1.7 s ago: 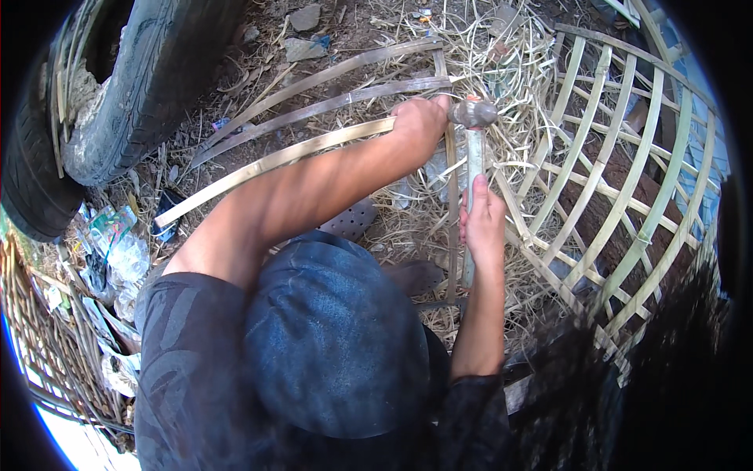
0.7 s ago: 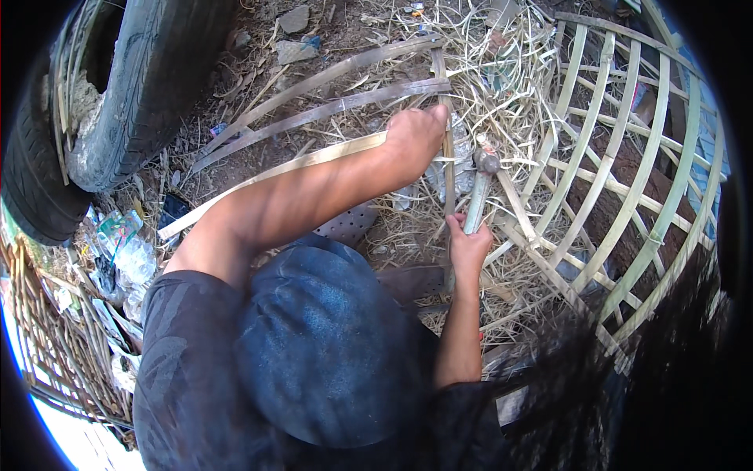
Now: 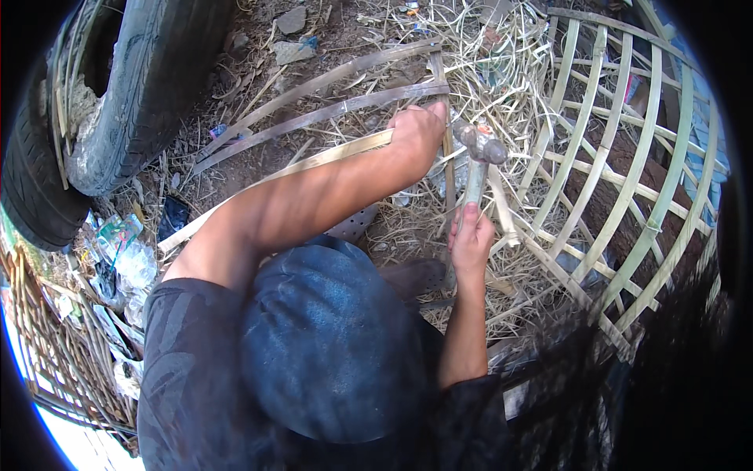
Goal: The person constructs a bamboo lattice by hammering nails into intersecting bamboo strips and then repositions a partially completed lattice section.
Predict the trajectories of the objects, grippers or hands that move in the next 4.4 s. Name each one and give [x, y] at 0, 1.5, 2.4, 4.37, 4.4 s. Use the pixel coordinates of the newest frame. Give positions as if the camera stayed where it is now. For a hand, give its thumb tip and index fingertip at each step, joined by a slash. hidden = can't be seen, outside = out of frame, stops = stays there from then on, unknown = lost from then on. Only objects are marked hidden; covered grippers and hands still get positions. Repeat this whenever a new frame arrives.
hammer with pale handle: [474, 191] [478, 182] [482, 177] [499, 189] [490, 182]
left hand: [417, 131]/[423, 113] [412, 151]/[429, 111] [418, 160]/[437, 114] [425, 151]/[435, 109] [424, 152]/[436, 111]
right hand: [469, 202]/[456, 223] [474, 194]/[461, 218] [487, 200]/[472, 225] [494, 196]/[476, 223] [495, 197]/[475, 224]

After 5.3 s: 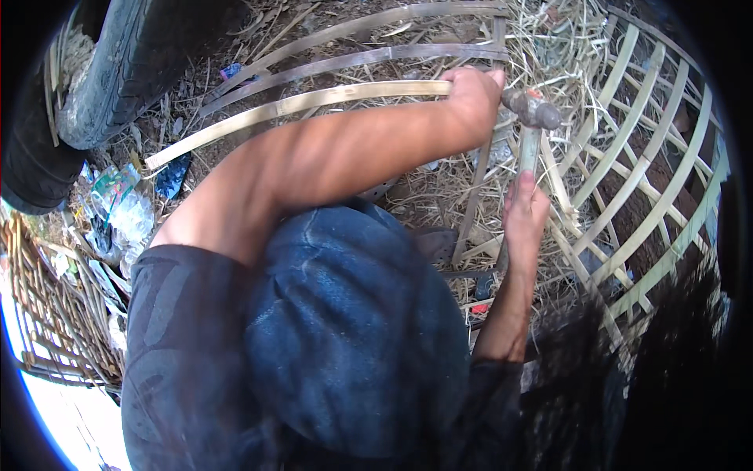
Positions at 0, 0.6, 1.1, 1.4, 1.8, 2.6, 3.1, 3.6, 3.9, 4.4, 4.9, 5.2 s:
hammer with pale handle: [528, 155] [531, 151] [521, 151] [533, 158] [541, 164] [542, 162] [543, 154] [537, 146] [544, 154] [505, 177] [486, 188] [500, 182]
pale yellow bamboo slat: [324, 97] [320, 97] [317, 95] [322, 95] [318, 94] [317, 89] [319, 89] [315, 87] [315, 89] [324, 88] [344, 85] [338, 85]
left hand: [461, 126]/[488, 79] [454, 122]/[478, 81] [451, 122]/[477, 77] [452, 126]/[481, 77] [455, 121]/[480, 68] [450, 124]/[473, 79] [451, 126]/[479, 77] [449, 122]/[478, 69] [449, 122]/[474, 73] [455, 103]/[476, 70] [432, 106]/[434, 80] [434, 104]/[419, 81]
right hand: [529, 171]/[510, 198] [536, 174]/[515, 200] [531, 173]/[509, 198] [539, 174]/[513, 197] [539, 177]/[513, 201] [540, 174]/[513, 199] [538, 167]/[519, 199] [537, 162]/[518, 193] [540, 164]/[520, 192] [480, 181]/[478, 202] [467, 193]/[459, 211] [494, 193]/[473, 213]

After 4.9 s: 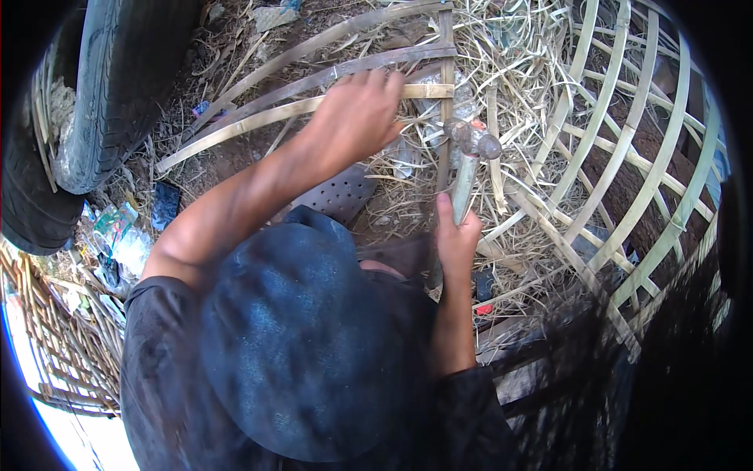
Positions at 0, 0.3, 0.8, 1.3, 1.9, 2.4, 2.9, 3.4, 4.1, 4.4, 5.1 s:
hammer with pale handle: [464, 188] [475, 180] [485, 160] [486, 163] [487, 164] [493, 162] [488, 162] [497, 162] [505, 159] [506, 170] [491, 145]
left hand: [391, 113]/[388, 87] [393, 112]/[375, 90] [398, 105]/[381, 90] [403, 108]/[385, 92] [403, 111]/[395, 88] [405, 104]/[396, 83] [396, 98]/[403, 84] [398, 97]/[408, 82] [398, 97]/[407, 83] [392, 94]/[402, 81] [394, 90]/[406, 80]
right hand: [443, 196]/[438, 216] [469, 193]/[451, 216] [479, 177]/[463, 202] [485, 178]/[466, 204] [482, 179]/[466, 207] [489, 177]/[470, 205] [480, 177]/[475, 196] [484, 182]/[478, 211] [492, 178]/[479, 201] [498, 189]/[479, 217] [487, 163]/[484, 188]

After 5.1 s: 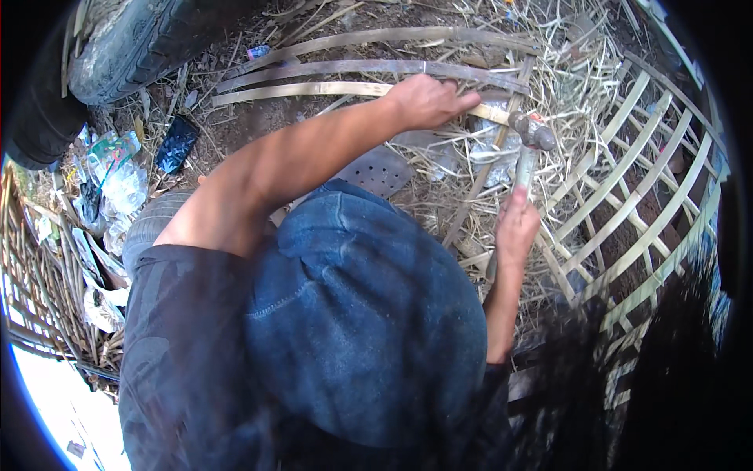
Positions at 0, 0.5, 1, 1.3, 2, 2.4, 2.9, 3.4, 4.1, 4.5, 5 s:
hammer with pale handle: [524, 173] [524, 185] [530, 186] [515, 169] [553, 207] [538, 196] [529, 185] [512, 172] [508, 173] [505, 175] [520, 234]
left hand: [454, 99]/[466, 95] [456, 103]/[468, 94] [451, 101]/[462, 93] [455, 103]/[469, 98] [454, 104]/[469, 97] [452, 102]/[465, 96] [451, 99]/[463, 94] [454, 103]/[468, 97] [454, 105]/[462, 93] [454, 104]/[462, 92] [461, 128]/[446, 102]
right hand: [518, 187]/[506, 207] [520, 198]/[505, 217] [521, 196]/[504, 218] [512, 183]/[500, 206] [541, 214]/[512, 222] [525, 206]/[503, 220] [518, 195]/[501, 213] [504, 184]/[500, 204] [500, 185]/[505, 204] [497, 187]/[504, 200] [504, 245]/[494, 252]

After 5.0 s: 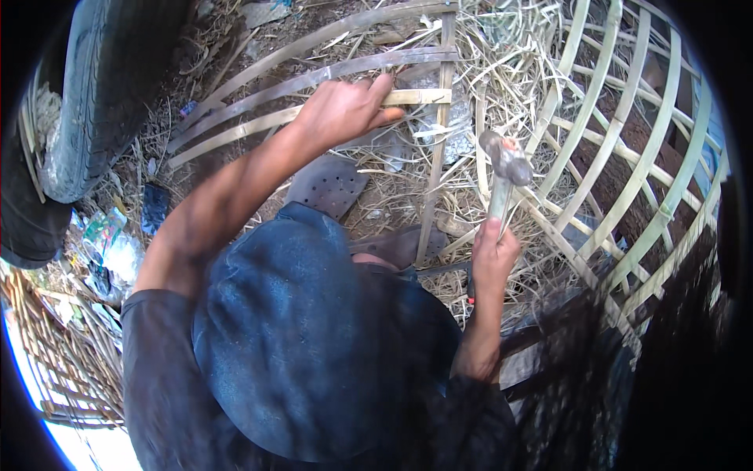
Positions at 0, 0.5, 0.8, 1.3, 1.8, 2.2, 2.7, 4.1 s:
hammer with pale handle: [499, 203] [486, 278] [483, 292] [520, 377] [476, 433] [489, 451] [501, 423] [578, 341]
partial bamboo lattice frame: [362, 64] [250, 75] [141, 266] [151, 387] [143, 433] hidden [134, 465] [533, 84]
pale yellow bamboo slat: [296, 114] [298, 177] [215, 319] outside outside outside outside [327, 303]
left hand: [398, 113]/[375, 92] [317, 195]/[278, 150] [278, 327]/[221, 286] [298, 468]/outside outside outside [342, 470]/[327, 337] [238, 2]/[219, 68]
right hand: [484, 219]/[477, 228] [438, 285]/[461, 267] [445, 303]/[458, 296] [470, 358]/[493, 355] [454, 421]/[469, 420] [456, 445]/[474, 437] [464, 424]/[480, 414] [541, 349]/[541, 342]

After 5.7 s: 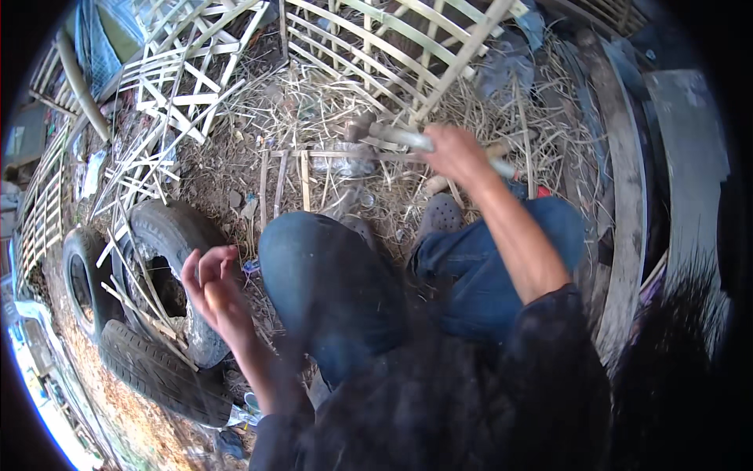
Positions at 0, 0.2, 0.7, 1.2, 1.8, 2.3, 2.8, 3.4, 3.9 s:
hammer with pale handle: [409, 139] [520, 121] [527, 211] [501, 229] [524, 171] [493, 142] stops
long bamboo strip: [525, 135] [525, 135] [525, 135] [525, 135] [525, 135] [525, 135] [528, 138] [599, 114] [517, 105]
left hand: [211, 279]/[200, 250] [325, 398]/[314, 348] [379, 376]/[370, 331] [385, 362]/[370, 318] [400, 345]/[381, 300] [399, 350]/[379, 305] [401, 358]/[384, 304] [503, 377]/[542, 275] [170, 72]/[148, 48]
right hand: [423, 156]/[430, 150] [529, 126]/[532, 114] [502, 222]/[505, 232] [485, 247]/[494, 247] [502, 191]/[506, 194] [522, 166]/[533, 164] [528, 197]/[536, 199] [588, 224]/[587, 221] [562, 217]/[569, 214]

